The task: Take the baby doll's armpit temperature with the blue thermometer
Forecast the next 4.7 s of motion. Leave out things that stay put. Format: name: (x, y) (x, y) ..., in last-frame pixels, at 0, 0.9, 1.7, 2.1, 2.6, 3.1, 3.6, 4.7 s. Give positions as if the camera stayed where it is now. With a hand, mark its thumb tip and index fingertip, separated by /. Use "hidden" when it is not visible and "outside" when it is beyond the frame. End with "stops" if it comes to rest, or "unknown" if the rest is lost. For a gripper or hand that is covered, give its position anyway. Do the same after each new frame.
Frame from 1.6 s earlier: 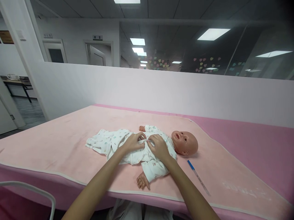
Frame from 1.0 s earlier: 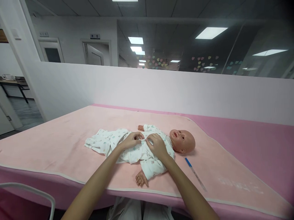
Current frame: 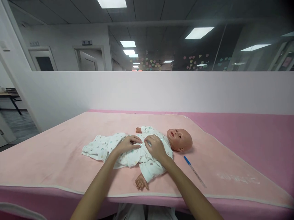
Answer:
blue-tipped thermometer: (194, 171) (197, 174) (191, 165) (179, 112) (154, 134) (148, 148) (178, 157) (192, 169)
left hand: (141, 146)/(143, 144) (141, 145)/(142, 144) (141, 145)/(142, 144) (141, 145)/(141, 144) (141, 145)/(142, 144) (140, 145)/(142, 144) (140, 136)/(142, 133) (160, 142)/(162, 139)
right hand: (146, 141)/(145, 142) (211, 182)/(210, 183) (180, 156)/(182, 170) (184, 112)/(171, 127) (167, 116)/(160, 132) (162, 128)/(181, 133) (177, 153)/(174, 162) (161, 135)/(157, 134)

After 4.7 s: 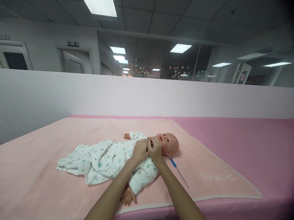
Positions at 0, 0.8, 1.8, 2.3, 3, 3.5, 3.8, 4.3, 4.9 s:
left hand: (149, 147)/(150, 144) (148, 145)/(153, 143) (150, 145)/(152, 143) (145, 145)/(151, 147) (138, 146)/(141, 145) (138, 147)/(140, 146) (139, 147)/(141, 146) (140, 148)/(142, 146) (140, 145)/(142, 144)
right hand: (149, 139)/(145, 138) (153, 145)/(148, 142) (158, 145)/(152, 141) (157, 145)/(149, 141) (143, 144)/(143, 138) (145, 143)/(142, 144) (146, 146)/(144, 147) (146, 147)/(145, 149) (143, 143)/(143, 139)

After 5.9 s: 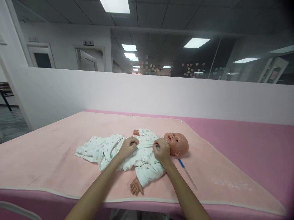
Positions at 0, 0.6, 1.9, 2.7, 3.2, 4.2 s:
left hand: (135, 145)/(140, 145) (137, 149)/(139, 148) (136, 146)/(138, 146) (157, 144)/(158, 142) (156, 139)/(156, 138) (149, 133)/(151, 132)
right hand: (156, 144)/(155, 146) (156, 144)/(155, 146) (157, 145)/(156, 148) (163, 142)/(159, 142) (194, 182)/(194, 183) (155, 139)/(153, 140)

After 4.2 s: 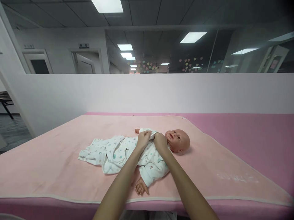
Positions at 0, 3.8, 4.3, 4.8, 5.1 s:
left hand: (150, 132)/(152, 131) (150, 141)/(144, 131) (150, 141)/(144, 132) (150, 141)/(143, 132) (148, 139)/(143, 132)

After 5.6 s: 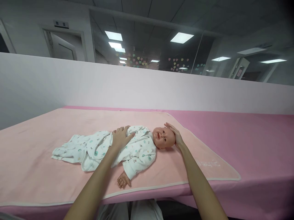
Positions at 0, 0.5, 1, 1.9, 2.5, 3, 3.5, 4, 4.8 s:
left hand: (134, 133)/(130, 127) (134, 133)/(130, 127) (133, 133)/(130, 127) (133, 133)/(131, 127) (133, 133)/(131, 127) (133, 133)/(130, 127) (133, 133)/(131, 127) (133, 133)/(131, 127) (136, 139)/(134, 132)
right hand: (170, 127)/(166, 126) (170, 128)/(166, 126) (170, 128)/(166, 127) (170, 128)/(166, 126) (170, 127)/(170, 122) (170, 127)/(167, 124) (170, 128)/(166, 127) (170, 127)/(166, 127) (178, 127)/(176, 124)

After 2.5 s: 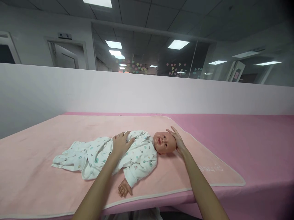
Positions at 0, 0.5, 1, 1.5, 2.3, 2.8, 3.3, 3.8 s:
blue-tipped thermometer: hidden hidden hidden hidden hidden (140, 137) (144, 135) (148, 132)
left hand: (133, 138)/(131, 132) (133, 138)/(131, 132) (133, 138)/(131, 132) (133, 138)/(131, 132) (136, 144)/(134, 137) (132, 136)/(132, 138) (134, 138)/(134, 139) (135, 139)/(136, 138)
right hand: (170, 132)/(170, 126) (170, 132)/(167, 128) (170, 132)/(166, 131) (170, 132)/(166, 131) (178, 131)/(176, 128) (141, 148)/(137, 142) (141, 137)/(139, 141) (151, 131)/(148, 129)

